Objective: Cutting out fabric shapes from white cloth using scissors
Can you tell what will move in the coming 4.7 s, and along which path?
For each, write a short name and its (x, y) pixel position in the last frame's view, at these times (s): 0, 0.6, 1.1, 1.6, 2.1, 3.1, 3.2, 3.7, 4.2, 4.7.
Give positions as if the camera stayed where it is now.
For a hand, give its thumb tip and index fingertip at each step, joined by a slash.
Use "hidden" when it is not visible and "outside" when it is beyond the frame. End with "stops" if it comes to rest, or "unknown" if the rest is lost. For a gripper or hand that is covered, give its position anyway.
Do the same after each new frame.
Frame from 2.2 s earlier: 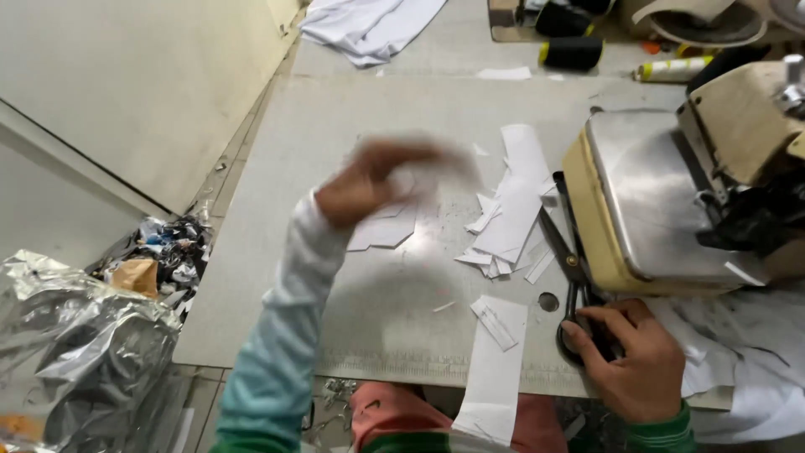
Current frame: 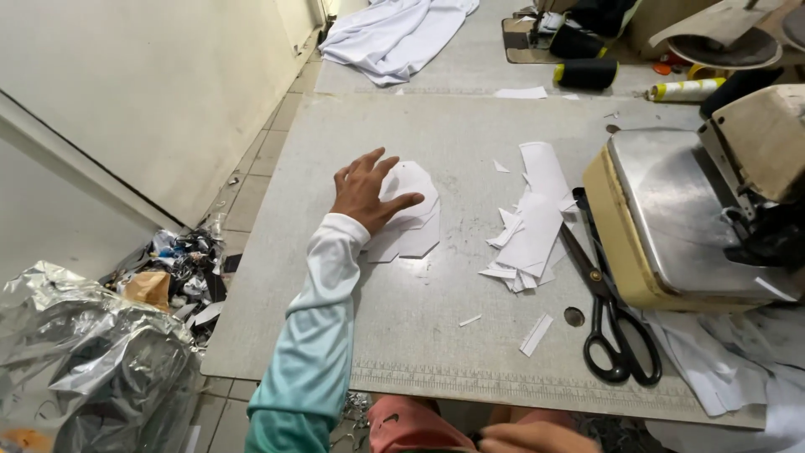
stack of cut white fabric shapes: (405, 216) (405, 216) (405, 216) (415, 201) (415, 205) (416, 202) (416, 201) (414, 202) (414, 202) (406, 207)
left hand: (421, 198)/(398, 161) (434, 216)/(418, 169) (434, 206)/(410, 161) (438, 232)/(418, 174) (443, 241)/(419, 176) (450, 217)/(427, 172) (450, 220)/(428, 172) (422, 168)/(383, 116) (448, 180)/(418, 128) (468, 221)/(450, 179)

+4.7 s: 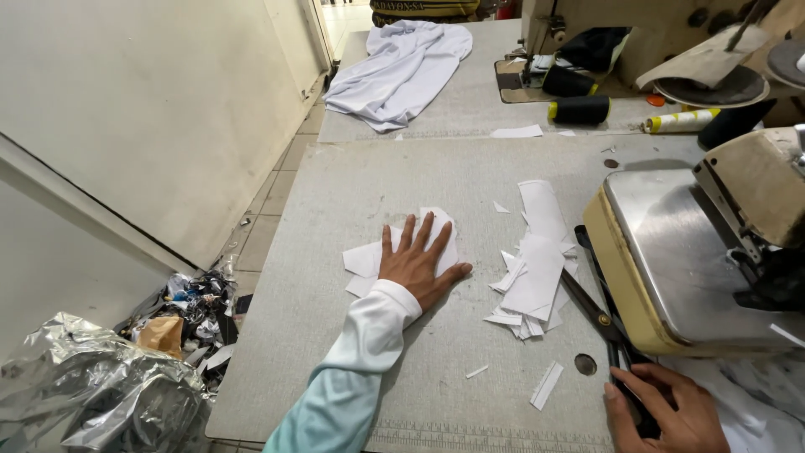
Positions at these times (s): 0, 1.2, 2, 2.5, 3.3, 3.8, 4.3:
white cloth piece with pencil outline: (542, 210) (542, 210) (542, 210) (542, 210) (545, 203) (546, 199) (553, 188)
left hand: (469, 266)/(449, 223) (468, 271)/(442, 226) (475, 281)/(441, 220) (443, 237)/(405, 185) (578, 206)/(514, 190) (570, 210)/(507, 185) (559, 205)/(537, 185)
right hand: (612, 384)/(616, 367) (612, 387)/(617, 368) (614, 385)/(621, 367) (620, 404)/(628, 345) (594, 389)/(624, 331) (597, 391)/(631, 335) (593, 395)/(631, 341)

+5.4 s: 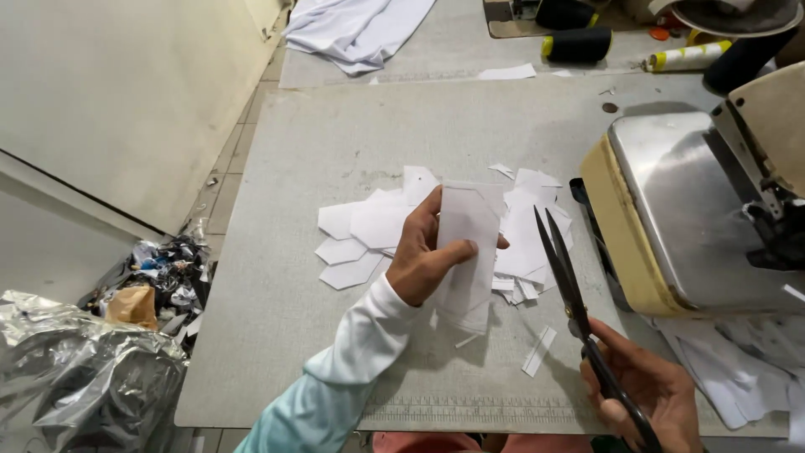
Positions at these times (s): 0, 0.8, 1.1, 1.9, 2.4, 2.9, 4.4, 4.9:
white cloth piece with pencil outline: (468, 255) (482, 260) (495, 273) (503, 285) (499, 284) (498, 283) (497, 289) (471, 246)
left hand: (472, 247)/(479, 202) (497, 225)/(495, 222) (512, 239)/(514, 229) (525, 254)/(527, 243) (521, 255)/(523, 244) (521, 252)/(522, 243) (514, 260)/(507, 255) (483, 235)/(480, 211)
right hand: (598, 388)/(591, 322) (594, 400)/(584, 327) (593, 396)/(583, 322) (596, 406)/(583, 328) (587, 405)/(581, 327) (585, 407)/(584, 330) (580, 394)/(595, 324) (599, 405)/(594, 334)

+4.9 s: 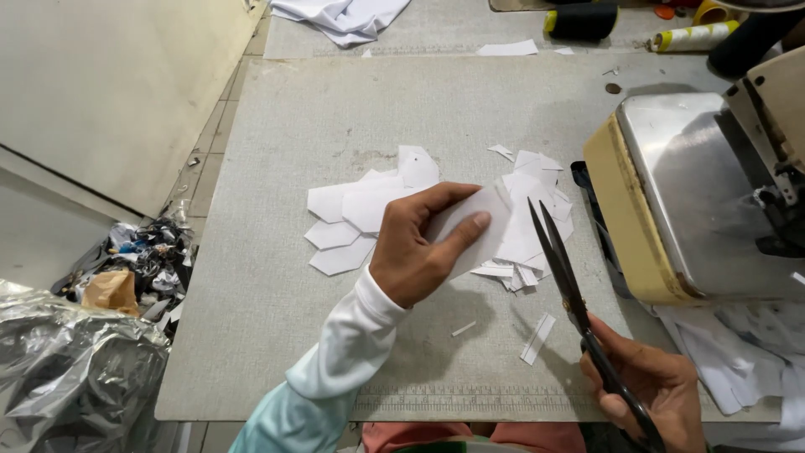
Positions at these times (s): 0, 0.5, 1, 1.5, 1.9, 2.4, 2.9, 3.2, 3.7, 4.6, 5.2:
large black scissors: (579, 312) (575, 315) (578, 317) (578, 317) (576, 318) (571, 318) (568, 302) (566, 302) (561, 309) (571, 323) (581, 318)
white cloth piece with pencil outline: (475, 230) (496, 249) (501, 254) (501, 255) (497, 254) (493, 252) (457, 246) (464, 195) (450, 197) (451, 213) (472, 227)
left hand: (487, 219)/(484, 193) (523, 257)/(500, 223) (531, 262)/(506, 229) (530, 262)/(505, 230) (527, 261)/(503, 231) (523, 259)/(498, 230) (457, 195)/(464, 165) (458, 197)/(409, 147) (465, 217)/(461, 203) (485, 211)/(481, 182) (513, 231)/(520, 229)
right hand: (602, 394)/(595, 321) (603, 402)/(593, 323) (604, 405)/(593, 326) (600, 402)/(593, 322) (590, 397)/(595, 322) (584, 398)/(589, 322) (573, 375)/(588, 309) (573, 375)/(585, 305) (571, 381)/(583, 314) (590, 405)/(592, 333) (600, 402)/(601, 328)

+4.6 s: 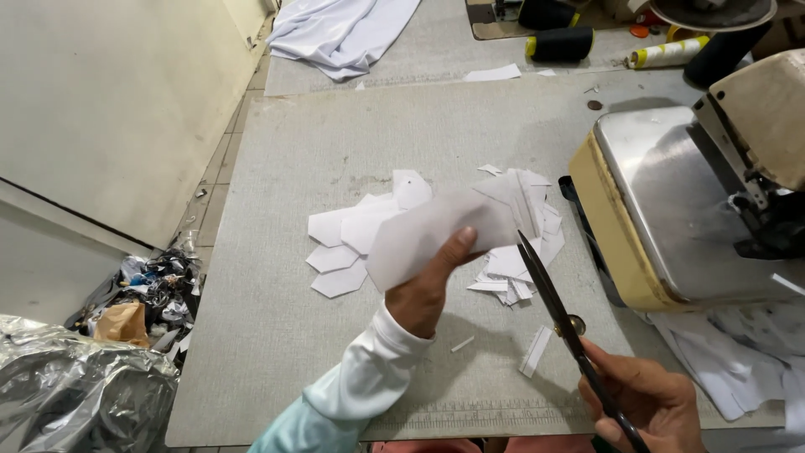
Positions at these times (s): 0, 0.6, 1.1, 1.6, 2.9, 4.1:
white cloth piece with pencil outline: (443, 233) (463, 245) (462, 251) (452, 252) (458, 256) (460, 258)
left hand: (473, 230)/(470, 202) (502, 247)/(510, 245) (502, 248)/(518, 235) (484, 250)/(481, 227) (499, 259)/(511, 243) (501, 263)/(508, 241)

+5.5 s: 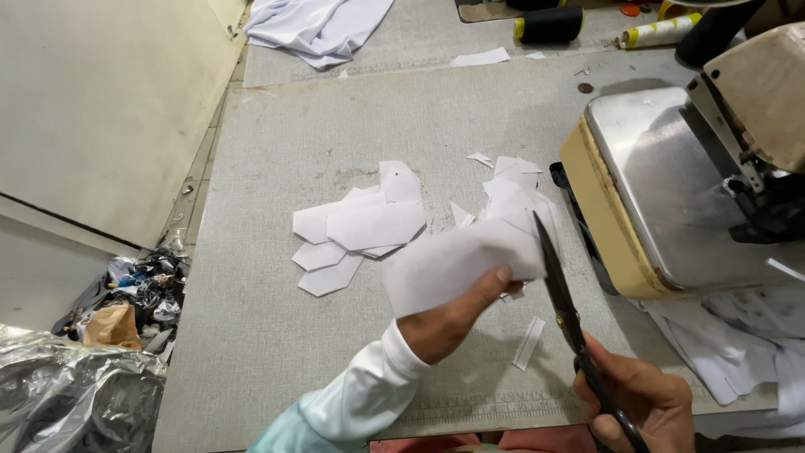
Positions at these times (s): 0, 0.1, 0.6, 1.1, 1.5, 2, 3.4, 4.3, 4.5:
white cloth piece with pencil outline: (464, 266) (473, 268) (429, 225) (444, 236) (450, 239) (451, 239) (447, 240) (451, 242) (458, 208)
left hand: (506, 271)/(511, 252) (517, 277)/(524, 264) (470, 251)/(459, 232) (491, 261)/(470, 239) (500, 268)/(487, 250) (500, 268)/(484, 247) (498, 266)/(479, 241) (499, 267)/(484, 245) (474, 262)/(465, 251)
right hand: (594, 417)/(589, 335) (599, 417)/(592, 335) (588, 412)/(590, 330) (600, 433)/(587, 348) (593, 428)/(589, 346) (598, 434)/(589, 349) (579, 423)/(583, 339) (574, 414)/(577, 334) (574, 403)/(584, 331)

